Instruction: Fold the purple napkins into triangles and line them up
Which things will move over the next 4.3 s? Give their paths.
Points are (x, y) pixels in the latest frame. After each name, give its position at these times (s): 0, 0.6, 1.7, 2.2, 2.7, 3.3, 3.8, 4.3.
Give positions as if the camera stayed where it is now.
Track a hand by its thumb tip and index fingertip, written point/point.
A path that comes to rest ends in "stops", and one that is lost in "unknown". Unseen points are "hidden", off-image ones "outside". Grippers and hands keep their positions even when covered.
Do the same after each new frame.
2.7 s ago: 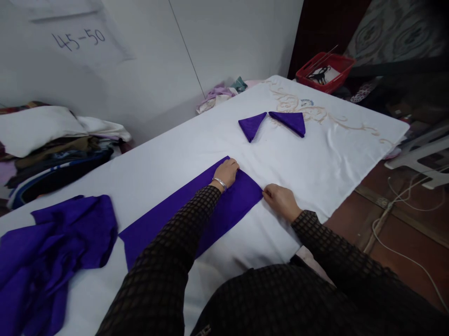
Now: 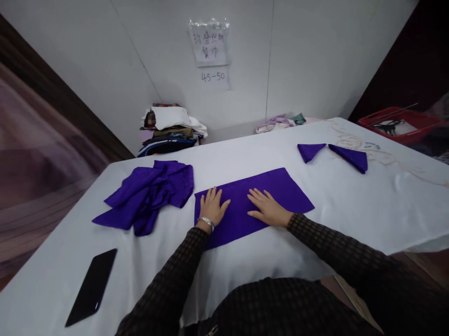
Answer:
right hand: (248, 215)/(245, 196) (247, 187)/(248, 176) (274, 176)/(276, 169) unknown

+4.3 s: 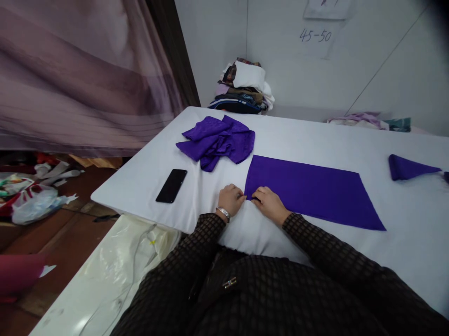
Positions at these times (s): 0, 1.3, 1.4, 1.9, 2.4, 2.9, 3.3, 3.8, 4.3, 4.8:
right hand: (252, 200)/(251, 199) (249, 197)/(247, 200) (248, 197)/(247, 200) (249, 197)/(246, 199) (256, 175)/(250, 176) (256, 161)/(250, 161) (256, 159)/(252, 161) (255, 160)/(253, 162) (253, 168)/(250, 171) (252, 167)/(251, 170)

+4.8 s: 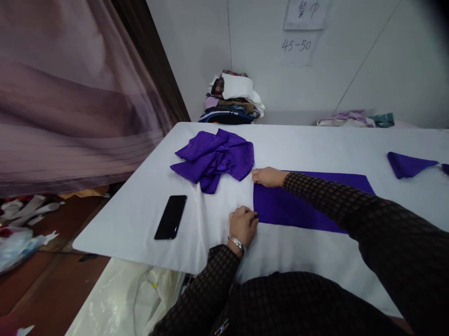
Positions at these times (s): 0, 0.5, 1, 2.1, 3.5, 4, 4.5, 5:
left hand: (256, 219)/(259, 214) (256, 220)/(259, 210) (255, 220)/(260, 213) (271, 178)/(261, 166) (339, 167)/(326, 159) (312, 166)/(297, 157) (262, 166)/(247, 159) (266, 168)/(257, 161)
right hand: (258, 182)/(257, 185) (254, 182)/(255, 185) (252, 202)/(247, 191) (302, 178)/(303, 167) (341, 177)/(342, 168) stops

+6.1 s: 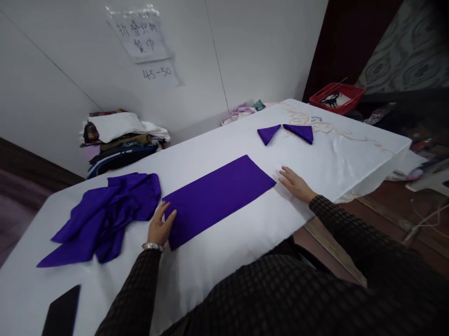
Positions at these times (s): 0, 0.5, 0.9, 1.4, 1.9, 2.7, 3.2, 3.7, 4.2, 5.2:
left hand: (177, 211)/(172, 203) (185, 243)/(188, 232) (218, 221)/(219, 215) (230, 210)/(233, 210) (229, 208)/(232, 210) (231, 213)/(232, 213) (211, 230)/(213, 219) (197, 202)/(194, 194) (194, 194)/(189, 187) (198, 188)/(191, 185)
right hand: (280, 179)/(277, 172) (251, 204)/(243, 198) (252, 197)/(250, 199) (254, 196)/(253, 200) (254, 195)/(253, 199) (256, 198)/(255, 202) (252, 204)/(247, 200) (216, 210)/(212, 193) (191, 194)/(195, 184) (239, 165)/(244, 159)

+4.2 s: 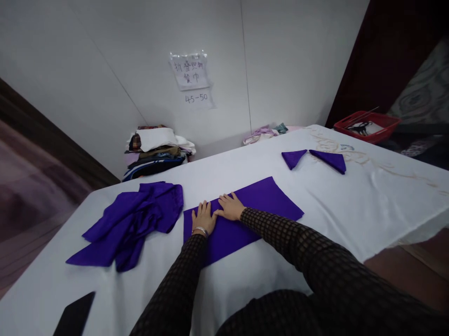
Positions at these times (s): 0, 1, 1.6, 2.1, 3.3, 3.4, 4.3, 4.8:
purple cloth napkin: (240, 217) (240, 217) (240, 217) (240, 217) (231, 221) stops
left hand: (215, 211)/(210, 203) (220, 206)/(212, 201) (254, 184)/(247, 181) (224, 195)/(216, 191) (191, 209)/(190, 212) (190, 212)/(189, 215) (189, 210)/(188, 207) unknown
right hand: (214, 211)/(217, 201) (263, 187)/(267, 181) (264, 189)/(267, 181) (265, 189)/(267, 182) (262, 187)/(264, 179) (260, 186)/(261, 178) (201, 295)/(193, 259) (198, 283)/(196, 252)

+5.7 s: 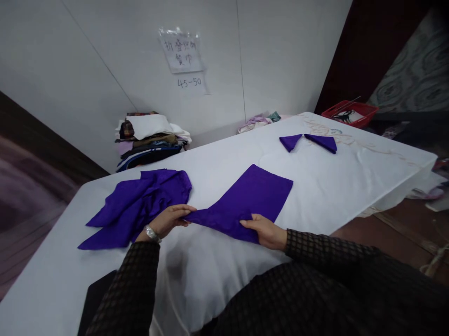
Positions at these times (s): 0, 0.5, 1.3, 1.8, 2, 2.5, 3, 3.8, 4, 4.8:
purple cloth napkin: (246, 203) (258, 193) (262, 194) stops
left hand: (190, 210)/(195, 209) (237, 171)/(237, 169) (251, 166)/(248, 170) (251, 165)/(248, 168) (251, 163)/(248, 167) (250, 164)/(248, 168) (250, 166)/(249, 168) (257, 193)/(249, 183) stops
right hand: (241, 223)/(235, 223) (281, 183)/(276, 183) (287, 182)/(284, 175) (290, 181)/(288, 174) (292, 180)/(289, 173) (293, 177)/(289, 171) (272, 191)/(270, 179) (273, 192)/(271, 180) (268, 189)/(266, 177) (247, 176)/(246, 168)

